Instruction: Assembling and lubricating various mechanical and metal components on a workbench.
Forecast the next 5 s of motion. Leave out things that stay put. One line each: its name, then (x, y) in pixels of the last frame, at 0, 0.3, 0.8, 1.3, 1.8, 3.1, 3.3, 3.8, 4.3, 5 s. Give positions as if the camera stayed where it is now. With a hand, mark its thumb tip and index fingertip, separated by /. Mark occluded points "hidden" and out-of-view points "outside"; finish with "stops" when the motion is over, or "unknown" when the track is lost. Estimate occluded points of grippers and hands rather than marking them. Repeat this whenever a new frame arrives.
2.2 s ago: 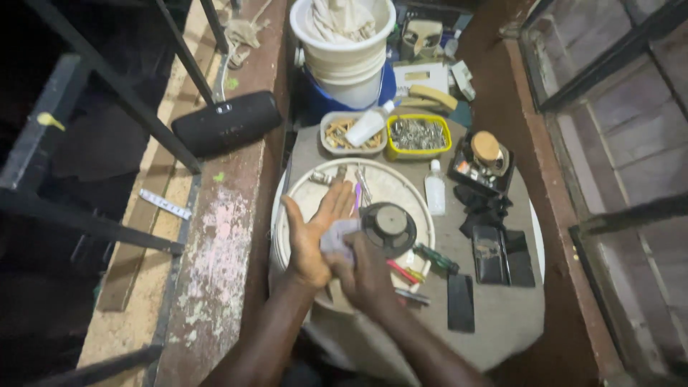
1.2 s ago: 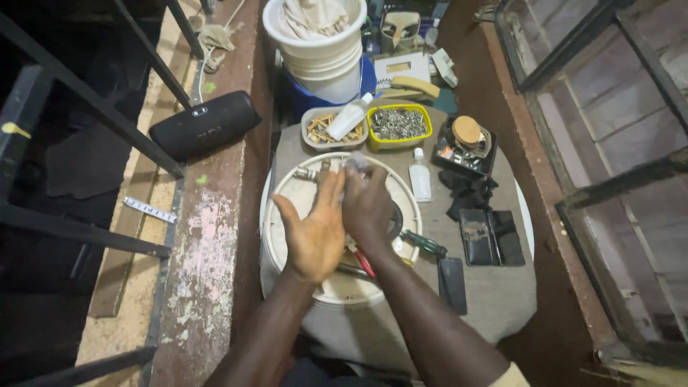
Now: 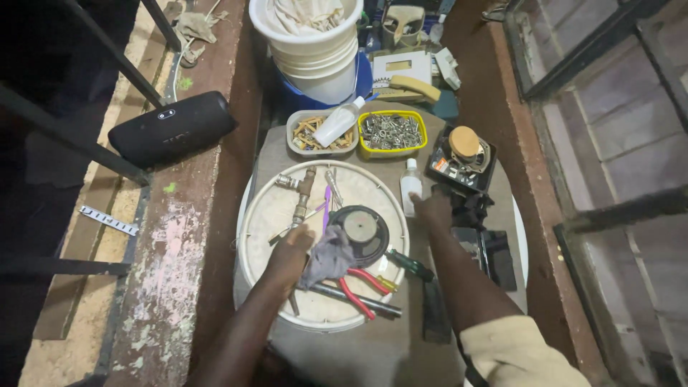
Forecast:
small grey-purple cloth: (328, 256) (328, 256) (328, 256) (328, 256) (328, 256) (328, 256) (328, 256) (328, 256) (320, 238) (328, 219)
clear flat bottle with white cap: (411, 189) (411, 182) (341, 233) (324, 225) (321, 220) (414, 218) (423, 204) (407, 194) stops
left hand: (310, 237)/(311, 226) (242, 208)/(292, 195) (287, 224)/(322, 208) (244, 196)/(306, 181) (235, 205)/(311, 183) (262, 202)/(321, 208) (256, 212)/(315, 215) (228, 215)/(292, 205) (199, 226)/(278, 202) (311, 244)/(319, 206)
right hand: (411, 193)/(431, 193) (409, 195)/(426, 194) (379, 232)/(388, 209) (363, 213)/(373, 194) (358, 206)/(374, 187) (443, 209)/(427, 211) (446, 203)/(434, 208) (351, 243)/(357, 227) (327, 252)/(328, 235) (344, 218)/(325, 202)

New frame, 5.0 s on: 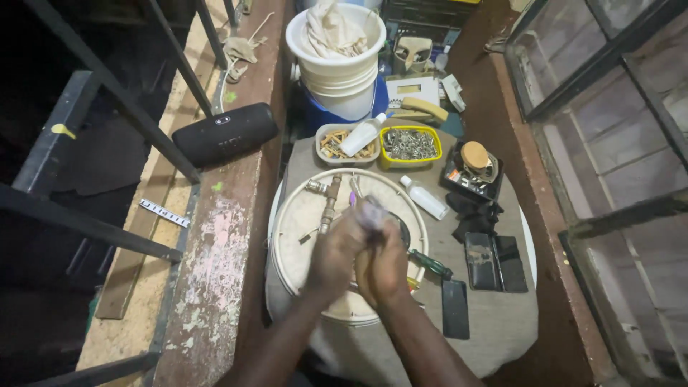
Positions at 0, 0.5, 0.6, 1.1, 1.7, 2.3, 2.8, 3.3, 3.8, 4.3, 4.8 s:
small grey-purple cloth: (370, 214) (377, 215) (391, 223) (343, 214) (378, 210) (351, 217) (309, 269) (345, 244) (364, 214) hidden hidden
left hand: (361, 232)/(364, 202) (369, 232)/(375, 194) (381, 247)/(382, 200) (348, 210)/(353, 217) (301, 227)/(355, 203) (335, 229)/(375, 217) (318, 219)/(351, 217) (337, 249)/(349, 223) (294, 244)/(343, 193) (372, 257)/(368, 201) (325, 259)/(327, 263)
right hand: (383, 214)/(362, 201) (402, 210)/(358, 196) (406, 204)/(363, 189) (396, 222)/(341, 208) (354, 232)/(365, 227) (349, 227)/(354, 235) (330, 263)/(331, 258) (369, 215)/(379, 187) (376, 227)/(359, 219) (363, 247)/(348, 235) (414, 271)/(413, 273)

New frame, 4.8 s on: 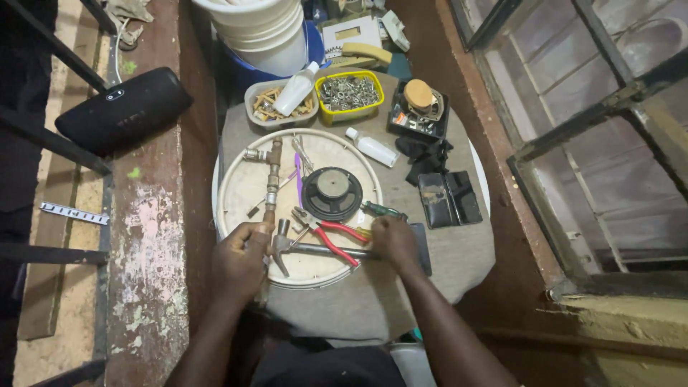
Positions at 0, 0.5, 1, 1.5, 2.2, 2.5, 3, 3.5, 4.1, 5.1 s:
small grey-purple cloth: hidden hidden (257, 260) (249, 251) (249, 241) (259, 205) (287, 198) (256, 233) (297, 227) (291, 224)
left hand: (266, 229)/(272, 234) (276, 247)/(283, 247) (270, 246)/(278, 248) (255, 247)/(257, 228) (243, 244)/(253, 231) (227, 195)/(251, 173) (248, 206)/(298, 193) (237, 205)/(266, 218) (303, 232)/(303, 216) (273, 216)/(298, 195)
right hand: (370, 224)/(371, 225) (355, 220)/(366, 219) (356, 220)/(364, 217) (368, 203)/(366, 203) (310, 122)/(309, 127) (263, 219)/(267, 203) (282, 218)/(292, 214) (267, 258)/(261, 233) (327, 189)/(303, 181) (288, 230)/(284, 242)

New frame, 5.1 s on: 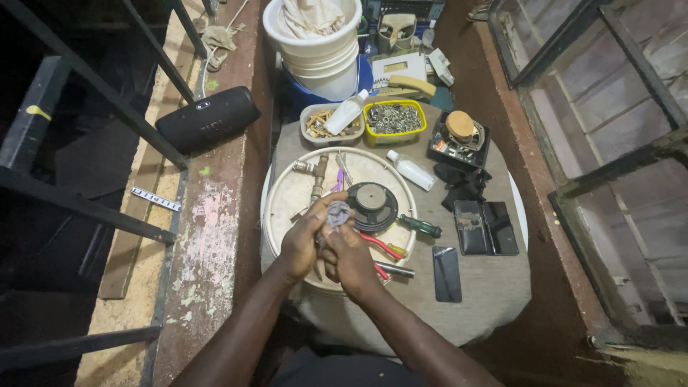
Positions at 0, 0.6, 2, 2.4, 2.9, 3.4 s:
small grey-purple cloth: (338, 214) hidden (338, 230) (379, 160) (355, 155) (355, 155)
round black speaker driver: (370, 204) (370, 204) (370, 204) (370, 204) (362, 201) (368, 178)
left hand: (320, 210)/(343, 196) (348, 247)/(340, 235) (330, 248)/(323, 231) (310, 256)/(302, 262) (313, 270)/(306, 273) (314, 266)/(306, 268)
right hand: (329, 226)/(325, 237) (349, 217)/(345, 216) (338, 248)/(338, 232) (369, 180)/(384, 169) (358, 208)/(362, 177) (368, 179)/(368, 149)

